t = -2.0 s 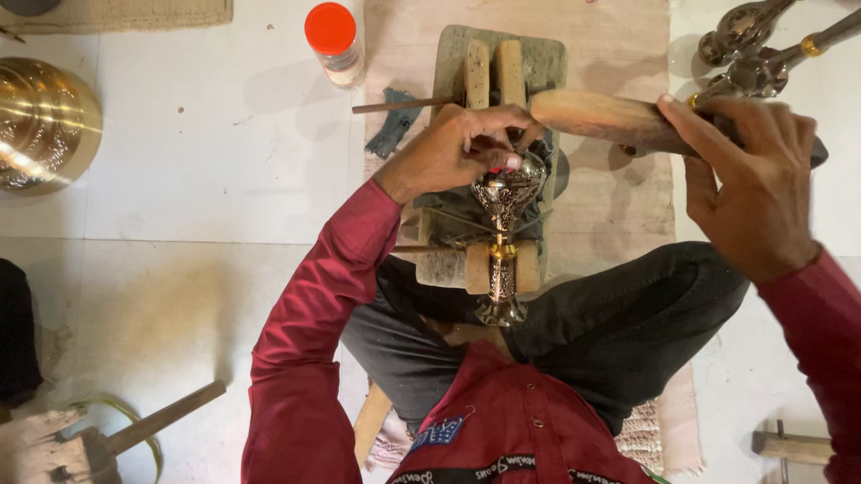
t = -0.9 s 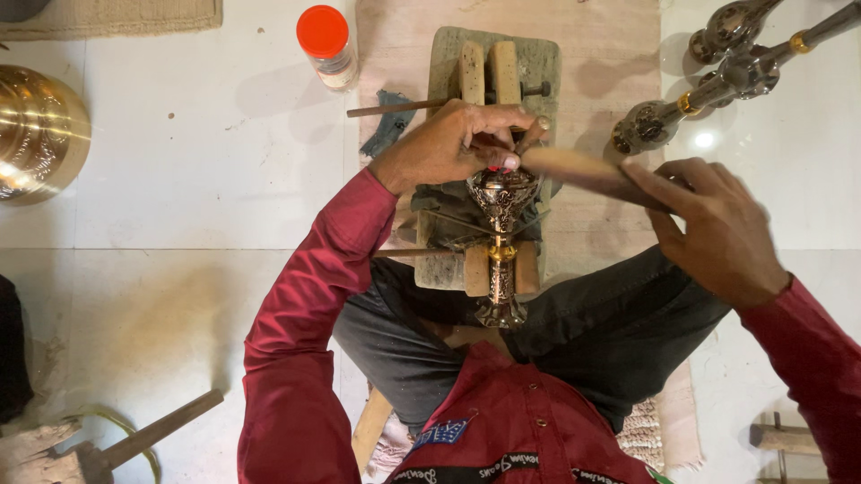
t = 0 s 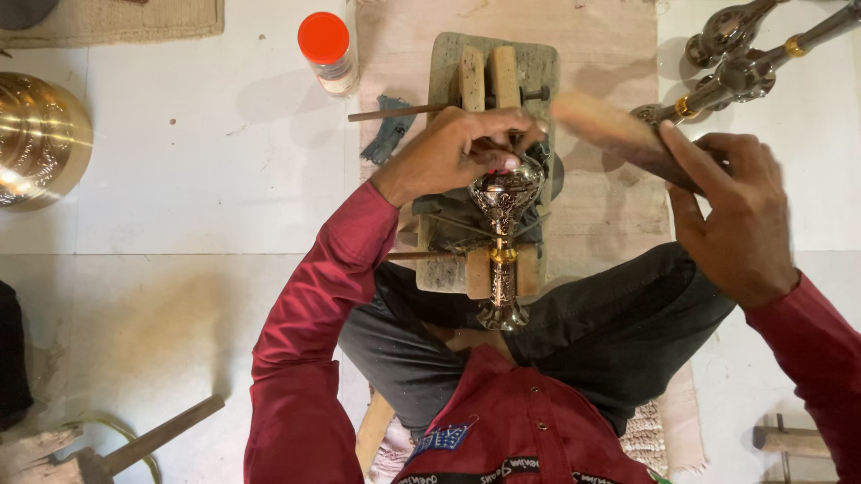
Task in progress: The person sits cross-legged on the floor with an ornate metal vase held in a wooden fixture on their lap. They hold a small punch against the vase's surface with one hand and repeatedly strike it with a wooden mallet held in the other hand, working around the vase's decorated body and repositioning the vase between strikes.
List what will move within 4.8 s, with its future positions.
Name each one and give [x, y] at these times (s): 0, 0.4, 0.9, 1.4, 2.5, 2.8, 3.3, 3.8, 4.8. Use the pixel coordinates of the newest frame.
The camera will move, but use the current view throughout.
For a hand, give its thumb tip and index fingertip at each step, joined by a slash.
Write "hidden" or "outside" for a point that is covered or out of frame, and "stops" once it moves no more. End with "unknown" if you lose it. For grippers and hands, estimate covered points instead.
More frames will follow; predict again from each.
wooden mallet stick: [646, 145] [634, 166] [669, 111] [652, 101] [657, 106] [681, 89] [655, 121] [661, 124] [610, 198]
small metal punch: [523, 142] [505, 142] [507, 141] [510, 145] [510, 146] [510, 147] [510, 149] [512, 144] [535, 156]
left hand: [513, 163]/[547, 122] [504, 162]/[515, 147] [506, 161]/[517, 124] [504, 166]/[518, 126] [506, 170]/[520, 130] [513, 167]/[529, 120] [512, 166]/[524, 144] [511, 167]/[535, 123] [527, 180]/[545, 138]
right hand: [680, 189]/[671, 131] [658, 192]/[632, 151] [694, 136]/[664, 93] [671, 143]/[673, 70] [677, 137]/[669, 81] [672, 132]/[694, 50] [691, 138]/[658, 105] [698, 146]/[665, 105] [622, 236]/[626, 186]

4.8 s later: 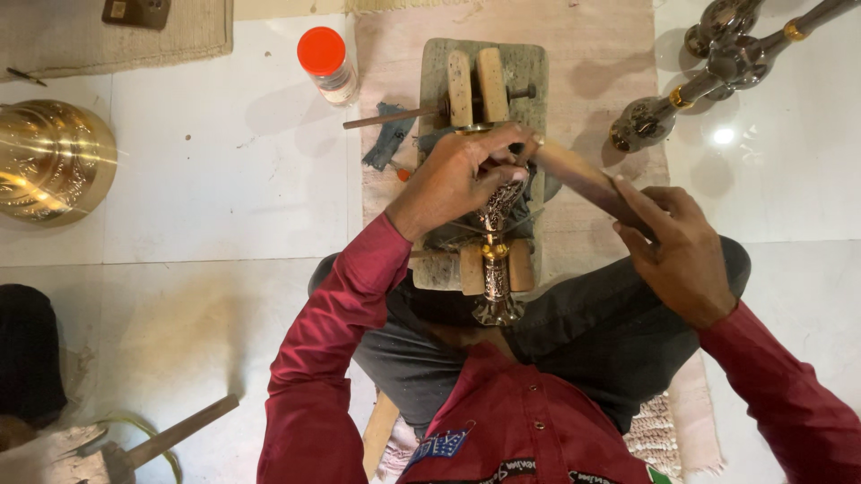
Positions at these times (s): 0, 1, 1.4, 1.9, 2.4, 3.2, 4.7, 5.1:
wooden mallet stick: [605, 192] [634, 162] [676, 157] [682, 170] [689, 144] [636, 164] [651, 162] [635, 164]
left hand: [519, 177]/[534, 134] [525, 182]/[545, 148] [520, 185]/[537, 138] [519, 180]/[539, 132] [526, 179]/[545, 138] [513, 184]/[536, 139] [518, 185]/[539, 146] [513, 185]/[541, 144]
right hand: [620, 229]/[620, 179] [675, 189]/[658, 148] [663, 201]/[696, 140] [668, 203]/[690, 143] [665, 203]/[701, 140] [674, 197]/[664, 156] [681, 202]/[687, 145] [674, 189]/[663, 147]

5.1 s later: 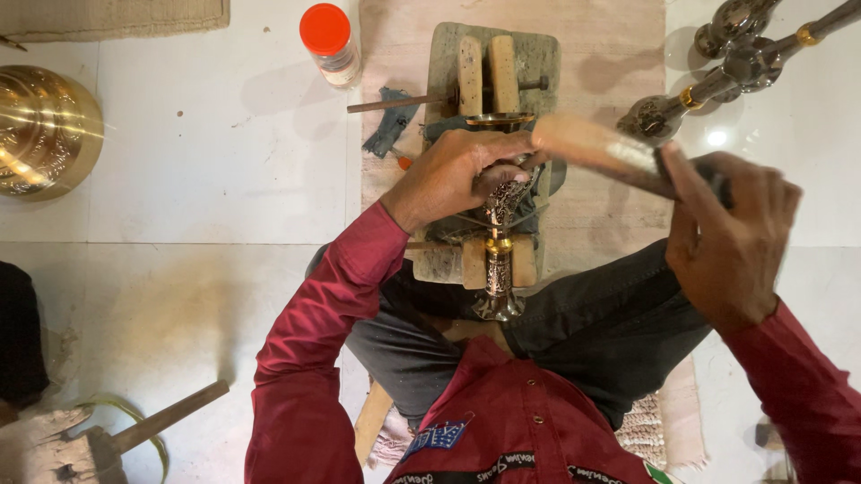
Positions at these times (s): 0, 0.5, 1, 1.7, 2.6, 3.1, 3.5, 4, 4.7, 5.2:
wooden mallet stick: [643, 163] [648, 160] [641, 164] [643, 165] [639, 157] [636, 153] [638, 157] [631, 157] stops
small metal punch: [531, 161] [530, 160] [526, 164] [522, 163] [514, 161] [510, 159] hidden hidden hidden hidden
left hand: [519, 179]/[551, 138] [516, 181]/[543, 138] [515, 183]/[533, 149] [513, 179]/[526, 148] [506, 181]/[533, 143] [504, 178]/[523, 143] [503, 180]/[519, 154] [501, 183]/[516, 155] [497, 181]/[512, 155] [492, 182]/[509, 158]
right hand: [680, 191]/[673, 147] [685, 189]/[675, 142] [678, 192]/[671, 151] [678, 195]/[674, 149] [682, 178]/[659, 143] [669, 174]/[654, 131] [679, 175]/[639, 149] [669, 172]/[639, 146] [665, 166]/[630, 140] [666, 163]/[628, 139]

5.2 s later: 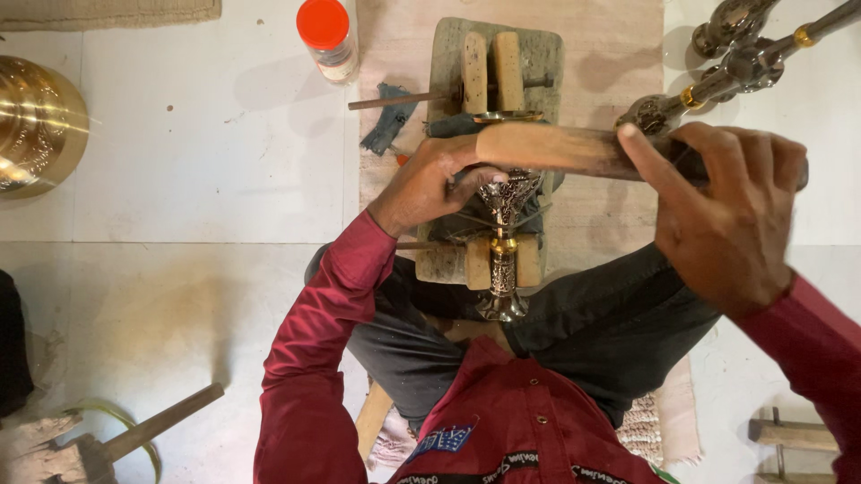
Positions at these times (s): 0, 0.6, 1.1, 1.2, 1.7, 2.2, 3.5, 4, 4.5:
wooden mallet stick: [632, 155] [622, 161] [595, 233] [552, 302] [500, 314] [536, 296] [659, 179] [603, 202] [615, 203]
small metal punch: hidden hidden [423, 212] [424, 259] hidden hidden [469, 187] [543, 134] [557, 139]
left hand: [494, 181]/[513, 157] [488, 179]/[502, 154] [421, 201]/[410, 204] [439, 251]/[421, 254] [484, 304]/[480, 296] [487, 325]/[486, 305] [485, 190]/[473, 184] [540, 163]/[552, 126] [550, 160]/[562, 128]
right hand: [670, 164]/[635, 139] [655, 179]/[647, 129] [590, 259]/[603, 235] [559, 309]/[559, 282] [522, 316]/[520, 298] [518, 302]/[517, 285] [617, 234]/[630, 209] [605, 247]/[624, 187] [620, 241]/[632, 189]

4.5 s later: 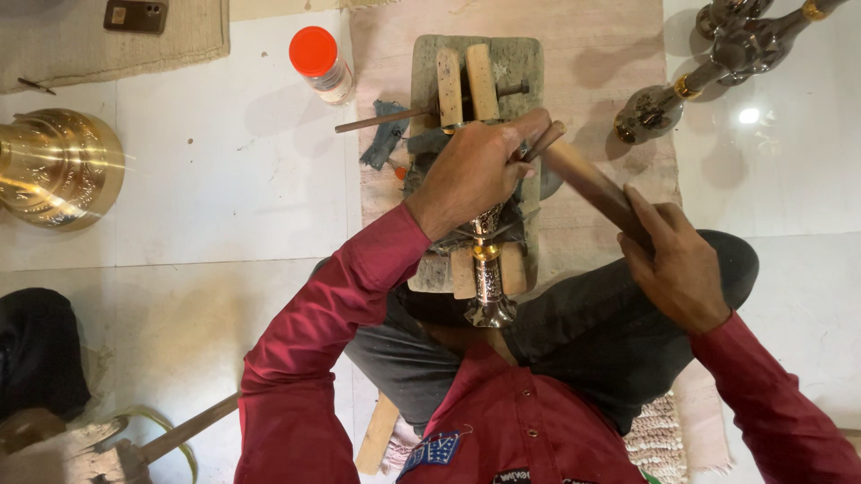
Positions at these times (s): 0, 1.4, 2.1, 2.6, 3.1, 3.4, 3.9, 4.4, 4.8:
wooden mallet stick: [612, 202] [690, 149] [652, 159] [715, 123] [703, 132] [706, 139] [683, 173] [702, 139] [704, 141]
right hand: [620, 241]/[628, 186] [672, 203]/[705, 140] [689, 198]/[700, 139] [680, 193]/[715, 138] [676, 195]/[710, 152] [676, 205]/[690, 160] [669, 201]/[681, 145] [673, 205]/[693, 142] [678, 200]/[717, 134]

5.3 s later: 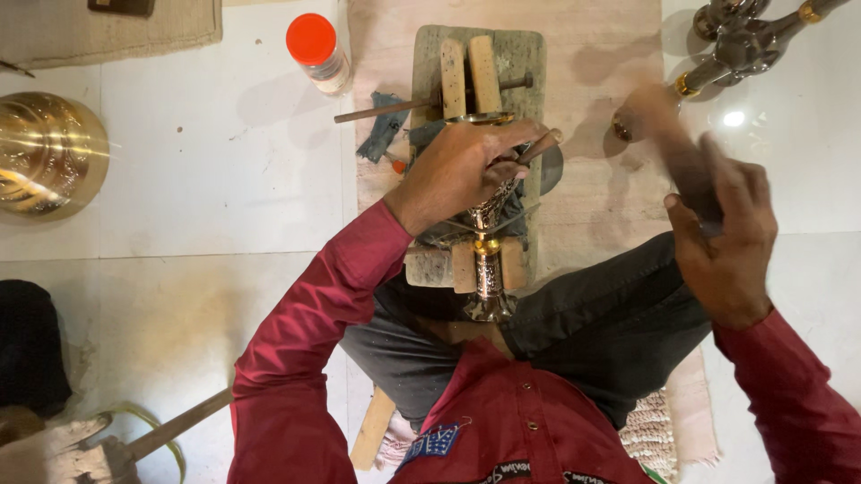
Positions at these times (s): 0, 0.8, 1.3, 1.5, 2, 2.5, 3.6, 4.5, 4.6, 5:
wooden mallet stick: [683, 161] [721, 119] [661, 153] [692, 137] [691, 131] [664, 151] [678, 142] [671, 141] [680, 127] [628, 138]
small metal punch: [535, 149] [532, 150] [531, 148] [530, 145] [528, 149] [526, 153] [520, 149] [515, 151] stops
left hand: [528, 174]/[551, 128] [523, 177]/[542, 134] [525, 175]/[544, 128] [526, 174]/[546, 122] [509, 177]/[541, 128] [516, 177]/[539, 131] [511, 174]/[529, 126] [505, 174]/[518, 131] [505, 174]/[518, 131] [505, 179]/[518, 139]
right hand: [676, 198]/[706, 165] [688, 192]/[728, 140] [672, 190]/[680, 139] [677, 203]/[684, 142] [669, 193]/[695, 129] [686, 191]/[694, 137] [680, 188]/[674, 135] [679, 181]/[707, 119] [675, 177]/[706, 112] [680, 166]/[660, 128]

